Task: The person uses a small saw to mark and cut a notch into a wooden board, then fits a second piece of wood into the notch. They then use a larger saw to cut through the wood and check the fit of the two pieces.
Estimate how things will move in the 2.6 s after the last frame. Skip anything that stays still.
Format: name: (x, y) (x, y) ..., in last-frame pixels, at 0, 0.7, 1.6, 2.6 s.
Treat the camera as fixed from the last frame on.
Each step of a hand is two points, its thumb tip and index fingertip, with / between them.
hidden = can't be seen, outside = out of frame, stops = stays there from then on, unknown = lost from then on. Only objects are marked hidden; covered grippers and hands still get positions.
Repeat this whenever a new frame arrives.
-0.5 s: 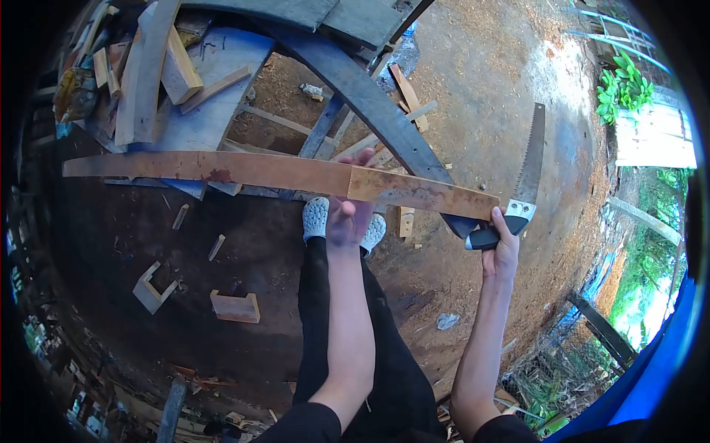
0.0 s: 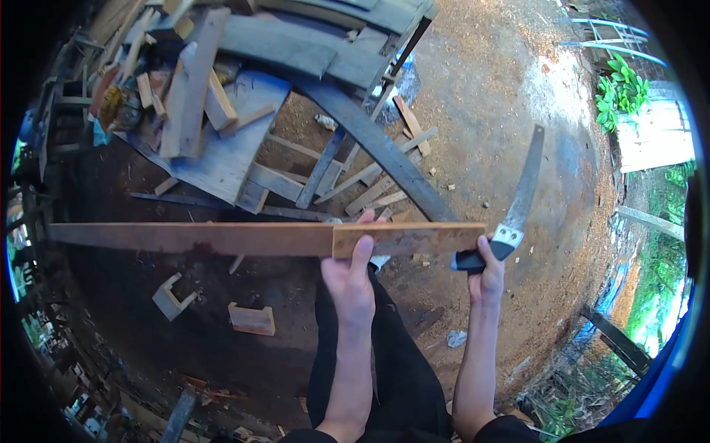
long reddish-brown wooden board: (275, 239) (487, 127) (457, 207) (460, 208)
small hand saw with black handle: (517, 213) (484, 292) (445, 182) (452, 191)
left hand: (368, 239)/(351, 214) (448, 210)/(446, 186) (376, 213)/(374, 208) (368, 208)/(392, 181)
right hand: (481, 241)/(487, 234) (440, 293)/(446, 296) (387, 209)/(411, 216) (397, 201)/(423, 207)

